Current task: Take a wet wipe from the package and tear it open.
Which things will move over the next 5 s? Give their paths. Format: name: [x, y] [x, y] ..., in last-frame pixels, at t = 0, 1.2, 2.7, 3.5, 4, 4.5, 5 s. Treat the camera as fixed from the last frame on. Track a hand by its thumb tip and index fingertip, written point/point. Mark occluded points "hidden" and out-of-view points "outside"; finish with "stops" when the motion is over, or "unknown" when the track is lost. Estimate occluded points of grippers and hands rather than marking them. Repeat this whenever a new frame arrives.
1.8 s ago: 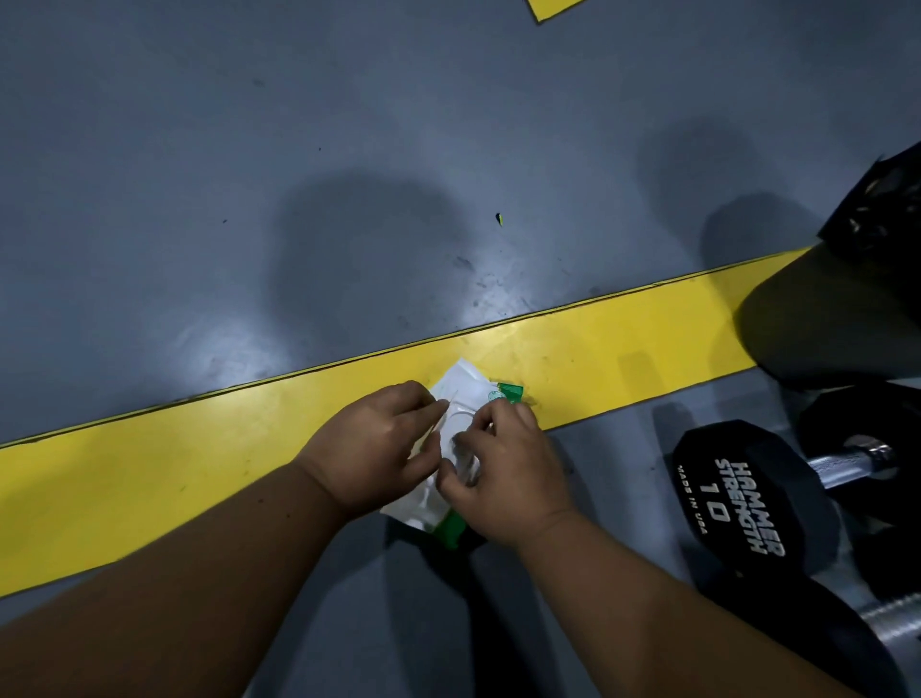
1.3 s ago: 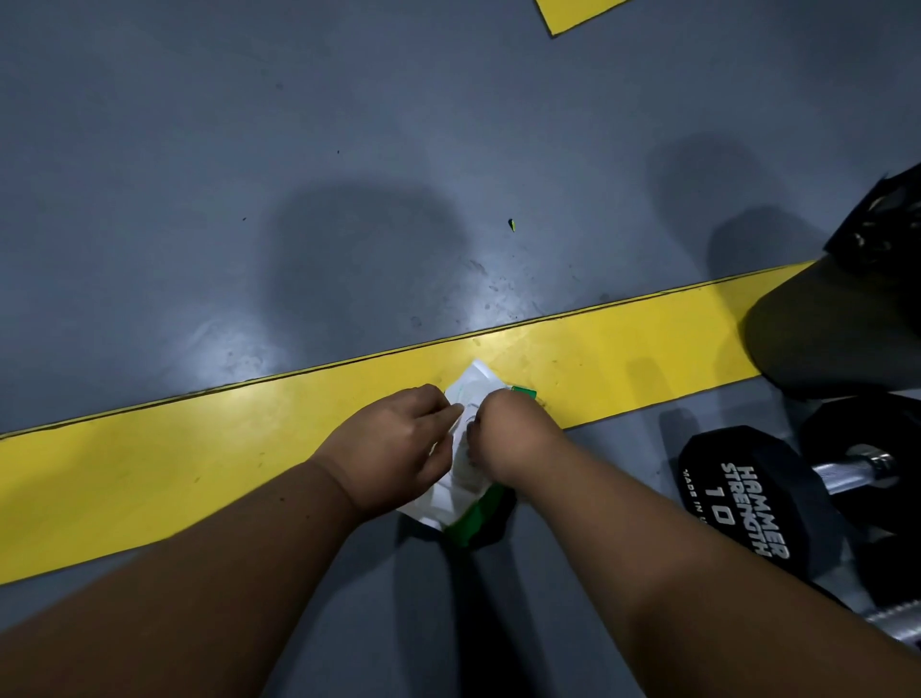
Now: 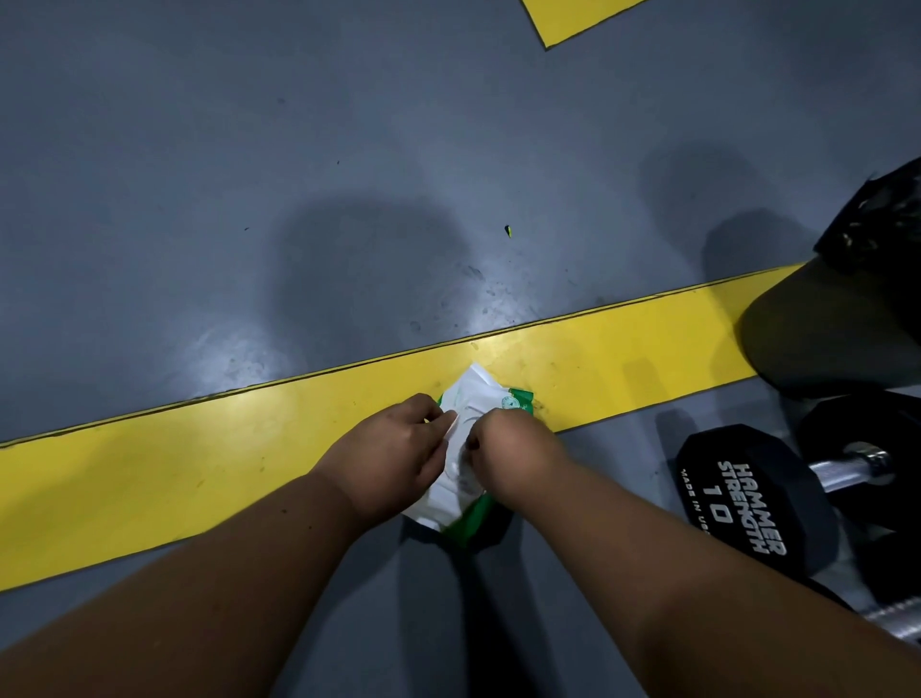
green and white wet wipe package: [463, 461] [478, 491] [505, 459] [599, 517] stops
white wet wipe: hidden [514, 447] [655, 423] [863, 461] hidden outside outside
left hand: [443, 440]/[451, 425] [434, 438]/[453, 427] [465, 509]/[482, 473] [804, 425]/[794, 389] unknown
right hand: [484, 456]/[484, 467] [525, 442]/[538, 443] [688, 419]/[718, 430] outside unknown

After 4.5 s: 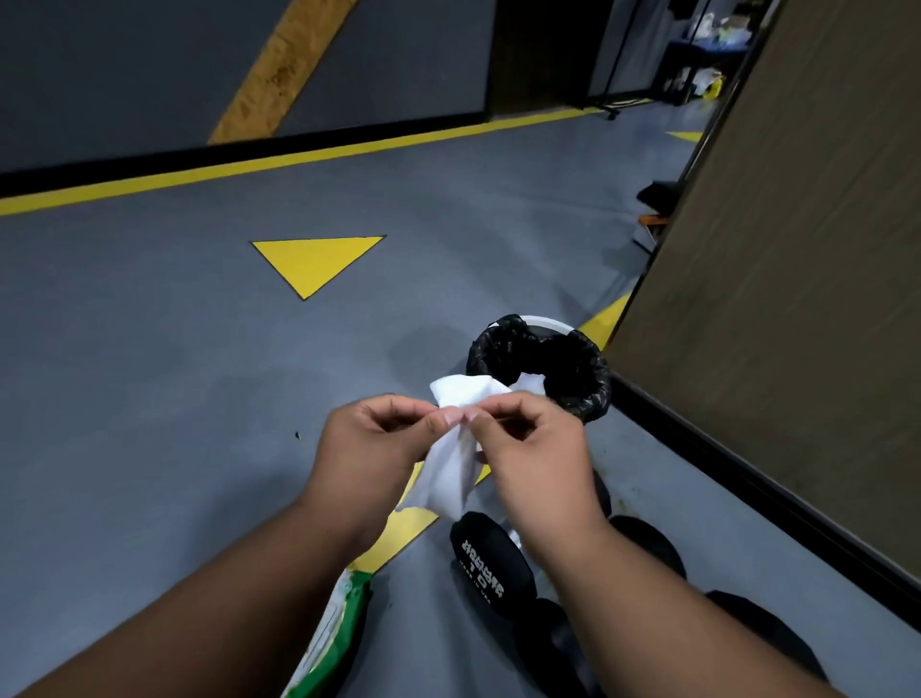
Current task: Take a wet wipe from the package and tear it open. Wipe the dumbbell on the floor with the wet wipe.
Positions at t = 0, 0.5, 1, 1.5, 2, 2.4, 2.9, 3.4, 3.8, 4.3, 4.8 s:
white wet wipe: [452, 446] [482, 405] [518, 435] [590, 425] [641, 464] [606, 523] [591, 559] [644, 549] [887, 653] outside hidden
white wet wipe: hidden hidden hidden [690, 451] [381, 508] [335, 592] [322, 612] [325, 682] hidden hidden hidden
left hand: [458, 416]/[446, 422] [493, 380]/[485, 368] [524, 396]/[520, 388] [497, 408]/[498, 401] [348, 463]/[345, 464] [321, 560]/[317, 567] [292, 599]/[296, 597] [555, 479]/[560, 438] [883, 562]/[892, 548] outside unknown
right hand: [473, 412]/[472, 416] [502, 377]/[494, 376] [539, 390]/[527, 400] [669, 417]/[645, 416] [691, 448]/[668, 447] [643, 478]/[621, 495] [618, 514]/[597, 534] [689, 497]/[667, 521] outside/[919, 607] outside unknown

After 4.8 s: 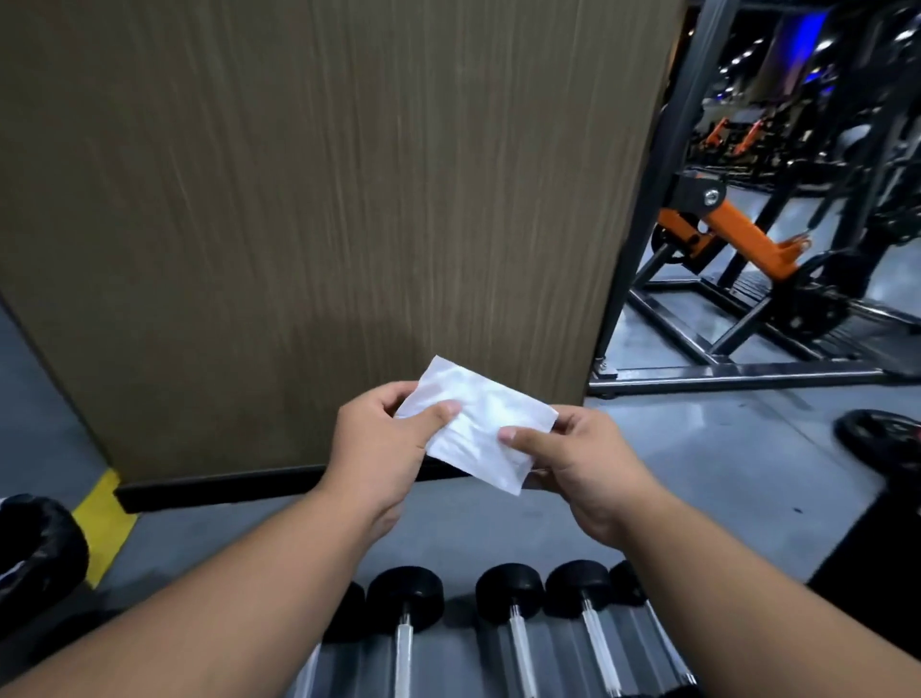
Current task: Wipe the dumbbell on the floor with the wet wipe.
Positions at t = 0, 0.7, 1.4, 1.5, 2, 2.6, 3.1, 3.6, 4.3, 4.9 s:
white wet wipe: [478, 423] [634, 461] [791, 504] [820, 518] [809, 558] [764, 592] [732, 647] [687, 651] [679, 643] [680, 647]
left hand: [458, 409]/[450, 397] [591, 431]/[593, 437] [749, 486]/[753, 473] [797, 509]/[810, 498] [798, 578]/[816, 554] [788, 629]/[769, 599] [731, 652]/[723, 650] [665, 647]/[671, 643] [661, 659]/[671, 656] [671, 662]/[670, 654]
right hand: [505, 438]/[500, 432] [692, 464]/[678, 481] [841, 493]/[826, 515] [848, 516]/[828, 532] [839, 565]/[803, 565] [772, 599]/[762, 602] [737, 639]/[739, 649] [706, 645]/[715, 664] [686, 650]/[686, 657] [685, 671]/[697, 661]

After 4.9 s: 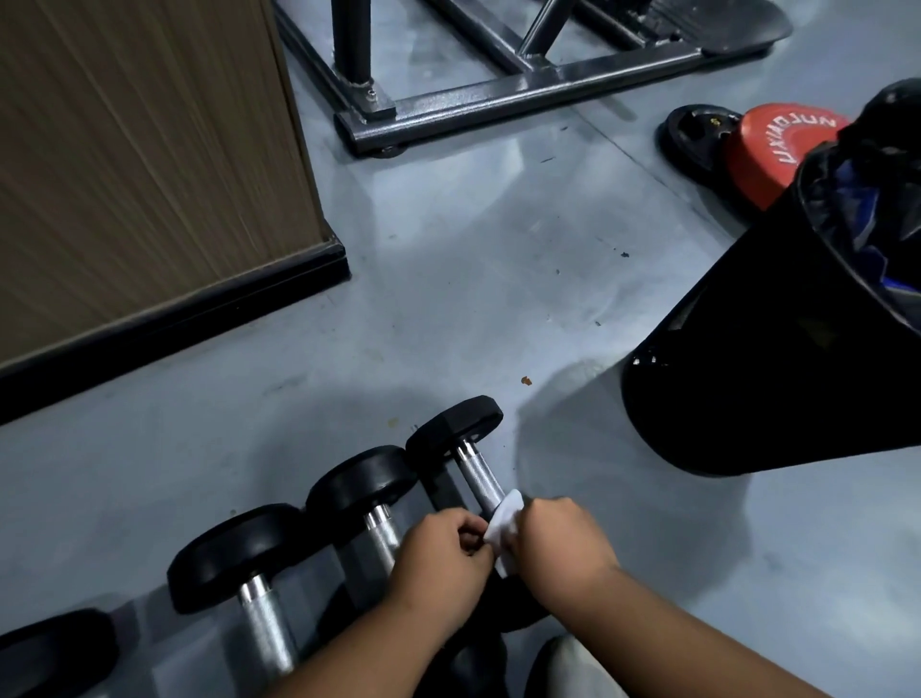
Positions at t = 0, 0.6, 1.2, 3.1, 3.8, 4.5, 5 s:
white wet wipe: [504, 521] [503, 527] [479, 506] hidden [474, 465] stops
left hand: [494, 543]/[492, 535] [506, 574]/[508, 543] [540, 608]/[529, 538] unknown
right hand: [511, 556]/[526, 536] [518, 566]/[516, 553] [482, 486]/[508, 498] unknown

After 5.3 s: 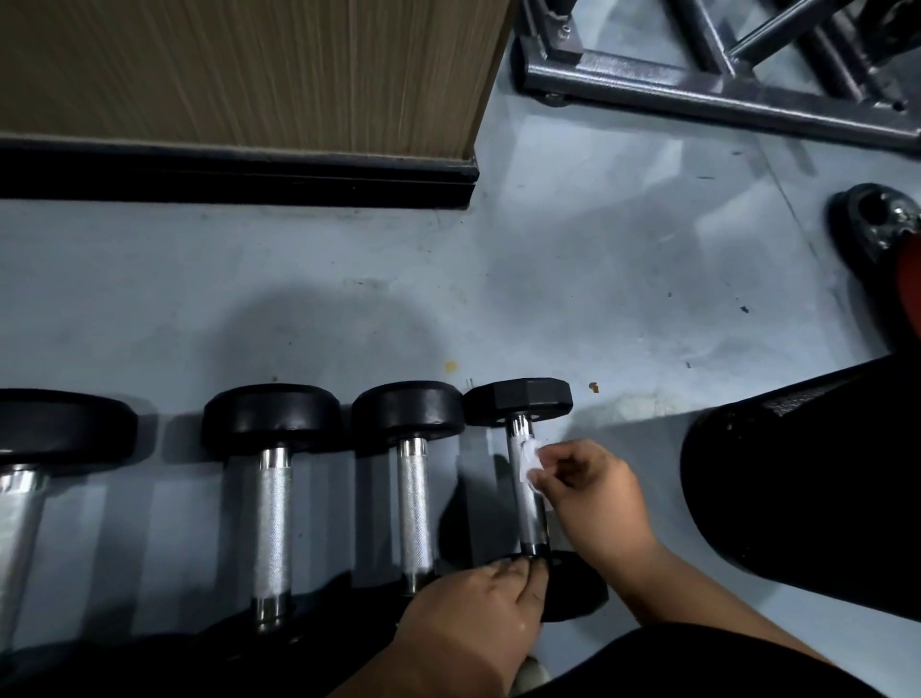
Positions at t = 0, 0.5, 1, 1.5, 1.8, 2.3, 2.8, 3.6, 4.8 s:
white wet wipe: [531, 463] [521, 472] [519, 491] [524, 509] [517, 467] [518, 462] [520, 450] [537, 464] [555, 469]
small black dumbbell with chrome handle: [527, 486] [528, 487] [533, 494] [528, 490] [527, 489] [529, 491] [529, 485] [540, 486] [551, 483]
left hand: [523, 619]/[536, 590] [549, 629]/[574, 600] [559, 631]/[587, 600] [555, 625]/[584, 600] [548, 629]/[574, 611] [556, 608]/[555, 607] [541, 617]/[557, 601] [543, 627]/[577, 605] [562, 611]/[607, 591]
right hand: [533, 473]/[538, 459] [522, 479]/[521, 488] [526, 504]/[525, 503] [525, 516]/[528, 514] [519, 485]/[520, 478] [521, 492]/[522, 487] [520, 474]/[520, 467] [532, 481]/[534, 482] [564, 479]/[555, 473]

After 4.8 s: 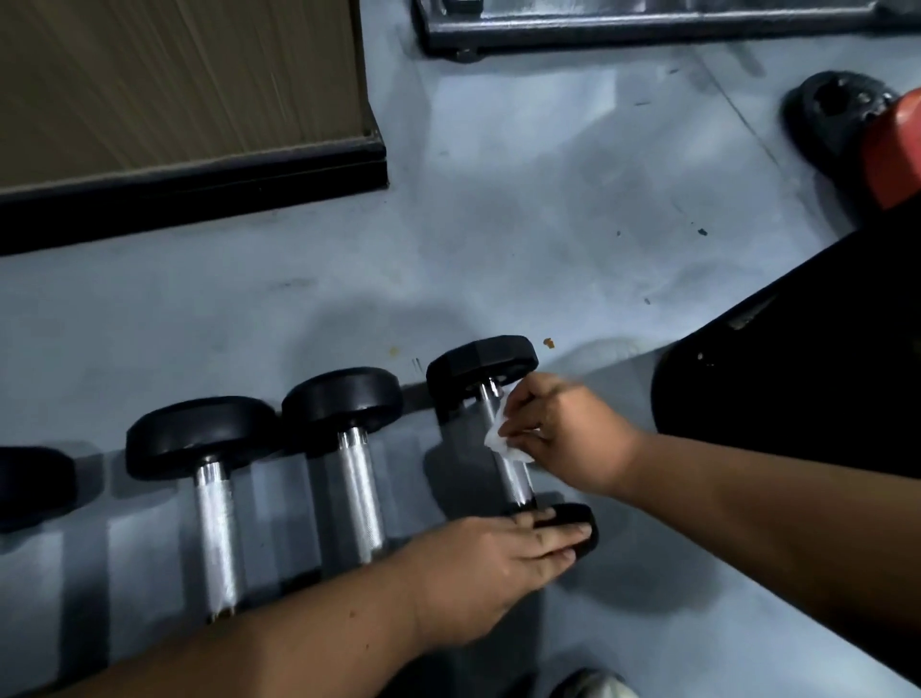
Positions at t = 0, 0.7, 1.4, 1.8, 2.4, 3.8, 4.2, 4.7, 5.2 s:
white wet wipe: [504, 432] [510, 458] [501, 425] [510, 466] [504, 432] [531, 430] [523, 400] [530, 434] [542, 464]
small black dumbbell with chrome handle: [507, 446] [507, 443] [509, 450] [510, 449] [511, 449] [535, 442] stops
left hand: [521, 572]/[566, 543] [538, 558]/[577, 541] [509, 576]/[566, 547] [516, 569]/[571, 541] [519, 577]/[573, 542] [567, 548]/[618, 515] [557, 567]/[598, 541] [566, 546]/[621, 503] [559, 550]/[613, 514]
right hand: [516, 440]/[504, 436] [510, 472]/[507, 469] [499, 432]/[499, 427] [516, 489]/[517, 485] [508, 463]/[509, 459] [537, 462]/[537, 459] [521, 417]/[523, 417] [527, 451]/[529, 451] [550, 492]/[554, 493]

